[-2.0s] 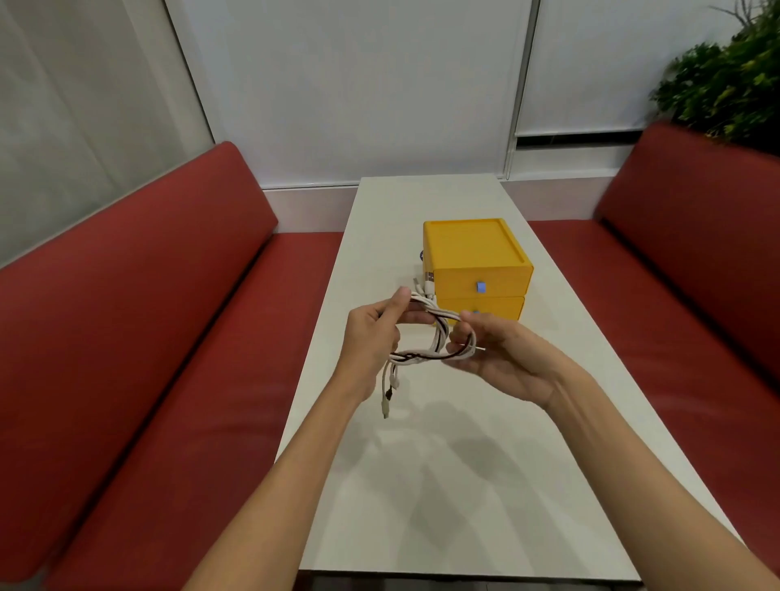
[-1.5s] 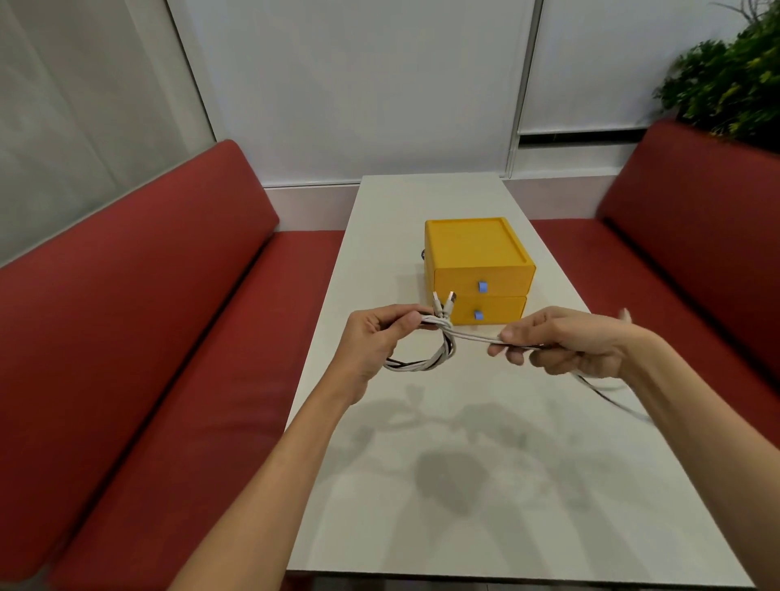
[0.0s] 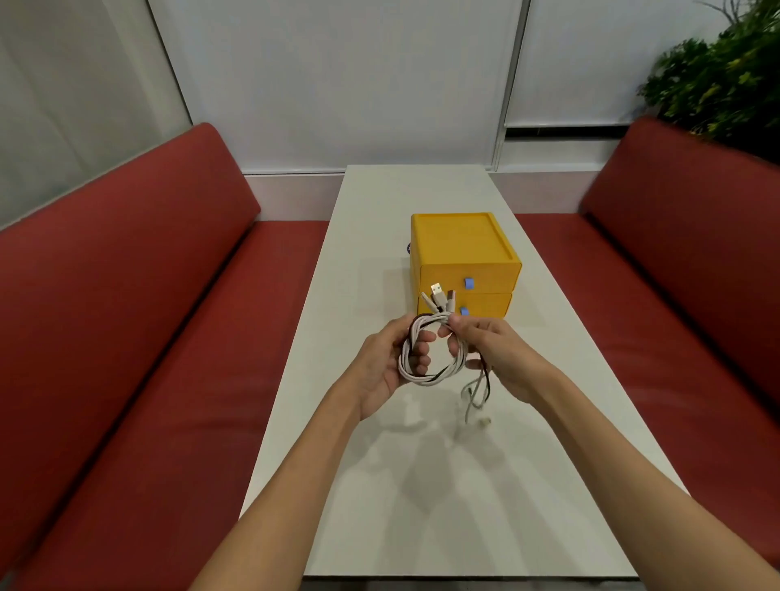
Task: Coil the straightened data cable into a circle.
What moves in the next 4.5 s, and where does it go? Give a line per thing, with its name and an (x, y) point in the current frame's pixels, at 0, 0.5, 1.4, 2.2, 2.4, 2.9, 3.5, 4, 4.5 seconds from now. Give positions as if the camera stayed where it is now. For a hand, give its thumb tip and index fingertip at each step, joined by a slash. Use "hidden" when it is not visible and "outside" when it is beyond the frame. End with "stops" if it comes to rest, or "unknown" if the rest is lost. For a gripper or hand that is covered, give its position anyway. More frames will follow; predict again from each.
bundle of white and black data cables: (434, 349) (436, 352) (491, 343) (467, 348) (482, 367) (469, 381) (464, 350) (473, 328) (481, 333)
left hand: (414, 318)/(438, 339) (423, 323)/(434, 343) (462, 337)/(483, 355) (441, 343)/(449, 350) (468, 342)/(477, 354) (470, 340)/(470, 360) (465, 309)/(465, 320) (469, 285)/(465, 291) (471, 295)/(477, 308)
right hand: (449, 314)/(436, 336) (447, 319)/(432, 334) (500, 318)/(486, 321) (475, 328)/(463, 340) (485, 339)/(472, 352) (470, 350)/(461, 368) (500, 353)/(501, 353) (511, 326)/(502, 321) (510, 325)/(498, 326)

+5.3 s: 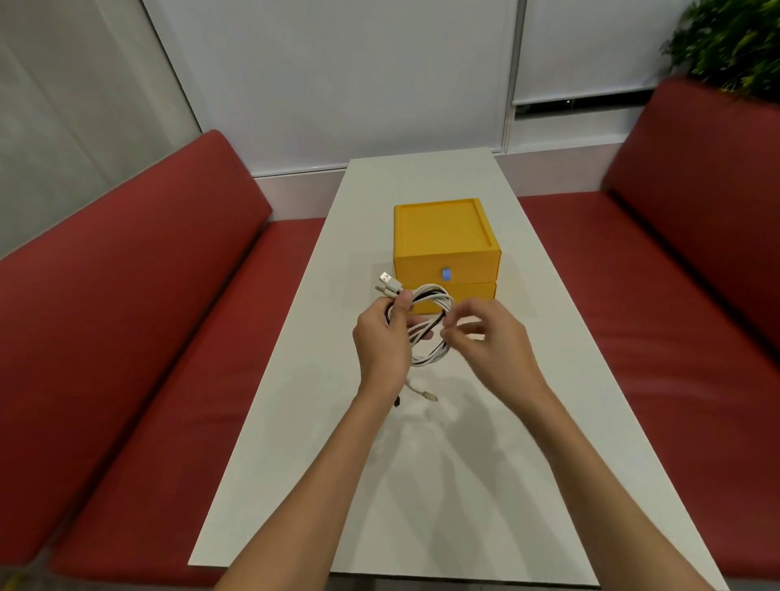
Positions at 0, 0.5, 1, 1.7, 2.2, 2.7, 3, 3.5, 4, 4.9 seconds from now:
bundle of white and black data cables: (422, 323) (426, 317) (400, 292) (434, 356) (449, 361) (442, 351) (449, 348) (448, 345) (444, 342) (402, 319)
left hand: (405, 287)/(416, 309) (405, 292)/(417, 307) (371, 261)/(385, 267) (426, 306)/(421, 300) (433, 323)/(441, 355) (400, 321)/(411, 328) (413, 338)/(435, 347) (420, 345)/(435, 348) (421, 311)/(440, 337) (370, 289)/(386, 291)
right hand: (444, 328)/(443, 320) (440, 318)/(434, 320) (482, 343)/(483, 372) (446, 340)/(447, 352) (470, 344)/(464, 350) (468, 339)/(461, 347) (469, 345)/(463, 346) (470, 343)/(459, 333) (458, 343)/(447, 326) (458, 338)/(441, 353)

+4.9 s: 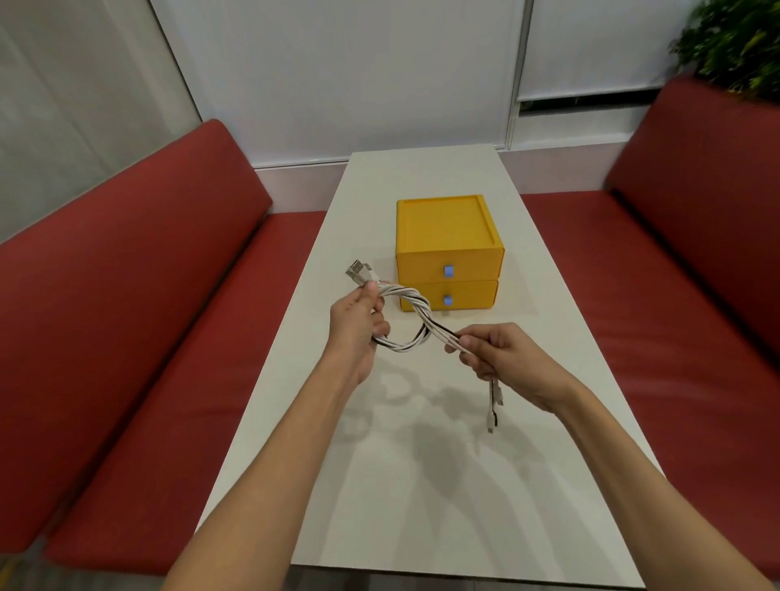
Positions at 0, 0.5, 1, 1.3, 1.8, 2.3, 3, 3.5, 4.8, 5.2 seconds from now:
bundle of white and black data cables: (405, 316) (421, 309) (436, 327) (434, 336) (440, 316) (451, 317) (468, 323) (465, 329) (459, 344) (474, 336)
left hand: (373, 284)/(389, 287) (386, 276)/(408, 276) (393, 267)/(392, 262) (429, 297)/(436, 322) (421, 275)/(438, 287) (437, 275)/(446, 296) (461, 286)/(467, 305) (471, 286)/(474, 298) (447, 336)/(455, 326) (447, 309)/(459, 308)
right hand: (460, 336)/(443, 351) (461, 317)/(442, 330) (467, 315)/(458, 329) (478, 312)/(461, 324) (471, 325)/(460, 330) (463, 325)/(456, 325) (496, 325)/(477, 314) (474, 358)/(471, 337) (481, 332)/(460, 318) (499, 334)/(471, 316)

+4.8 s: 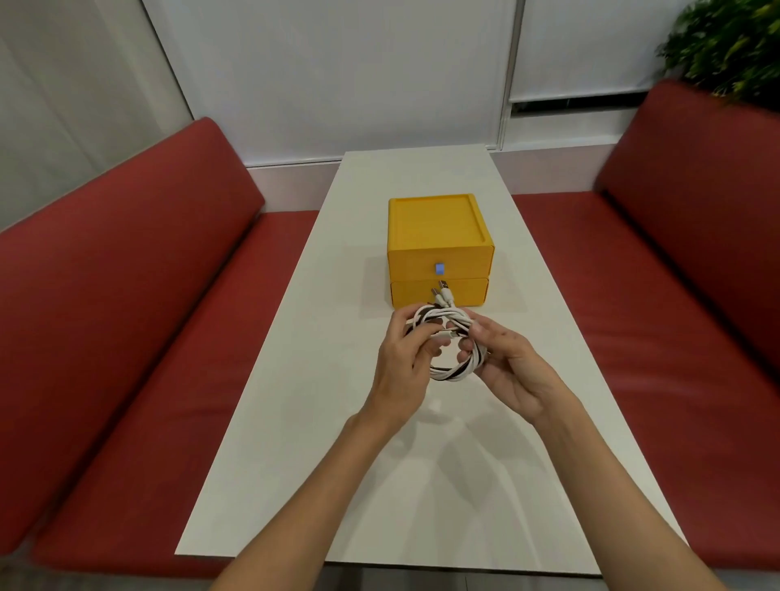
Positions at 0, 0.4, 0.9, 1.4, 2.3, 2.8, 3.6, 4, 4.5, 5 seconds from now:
bundle of white and black data cables: (448, 339) (463, 331) (453, 342) (453, 349) (466, 367) (456, 354) (448, 353) (464, 356) (464, 361) (477, 357)
left hand: (436, 331)/(444, 321) (436, 304)/(448, 304) (427, 312)/(436, 319) (430, 320)/(432, 324) (449, 348)/(457, 360) (431, 328)/(427, 318) (429, 314)/(427, 316) (452, 349)/(455, 354) (449, 356)/(456, 359) (462, 351)/(472, 343)
right hand: (470, 327)/(450, 313) (487, 329)/(459, 311) (468, 328)/(463, 311) (468, 338)/(464, 323) (473, 341)/(471, 325) (464, 331)/(454, 329) (454, 338)/(451, 314) (458, 329)/(456, 307) (463, 331)/(464, 315) (480, 356)/(463, 315)

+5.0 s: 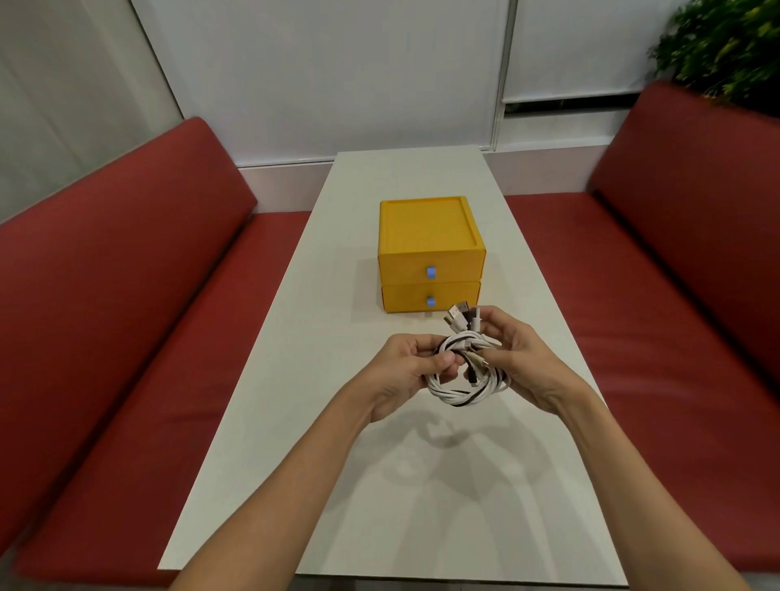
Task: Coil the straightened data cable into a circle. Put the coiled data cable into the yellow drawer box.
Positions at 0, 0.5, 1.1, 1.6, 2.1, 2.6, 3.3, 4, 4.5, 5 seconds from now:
bundle of white and black data cables: (467, 364) (462, 366) (462, 377) (465, 374) (466, 355) (466, 352) (476, 341) (484, 349) (479, 367) (477, 368)
left hand: (451, 359)/(462, 350) (440, 355)/(453, 344) (450, 366)/(461, 340) (466, 354)/(462, 338) (465, 327)/(465, 334) (465, 342)/(457, 352) (476, 357)/(465, 347) (484, 379)/(484, 350) (455, 343)/(462, 358) (452, 360)/(460, 368)
right hand: (470, 363)/(453, 321) (470, 366)/(458, 326) (466, 370)/(457, 349) (471, 367)/(461, 342) (472, 354)/(476, 318) (470, 343)/(463, 318) (486, 329)/(472, 324) (484, 360)/(469, 351) (493, 346)/(479, 344) (486, 345)/(477, 343)

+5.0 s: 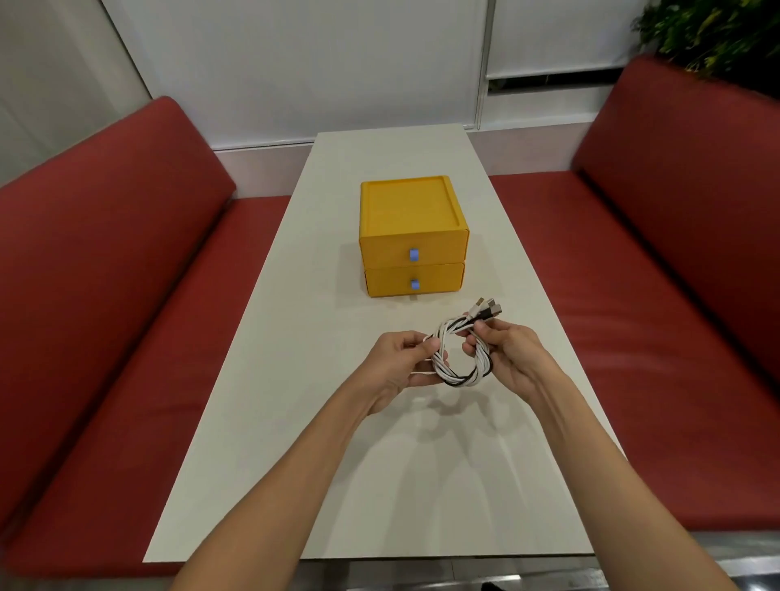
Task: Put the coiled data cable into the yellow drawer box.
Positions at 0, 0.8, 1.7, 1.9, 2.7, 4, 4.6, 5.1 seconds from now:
bundle of white and black data cables: (462, 350) (509, 389) (513, 406) (513, 406) (513, 406) (513, 406) (504, 401) (440, 274)
yellow lower drawer with blue pull: (414, 279) (414, 279) (414, 279) (414, 279) (415, 279) (423, 315) stops
left hand: (437, 342)/(444, 350) (490, 392)/(482, 383) (430, 345)/(427, 357) (419, 320)/(419, 328) (417, 284)/(423, 287) (471, 381)/(473, 396) (481, 394)/(476, 386) (421, 265)/(420, 256)
right hand: (470, 326)/(462, 324) (526, 378)/(513, 357) (514, 313)/(494, 310) (484, 270)/(462, 271) (460, 236)/(426, 216) (540, 336)/(535, 324) (516, 366)/(523, 366) (474, 253)/(475, 252)

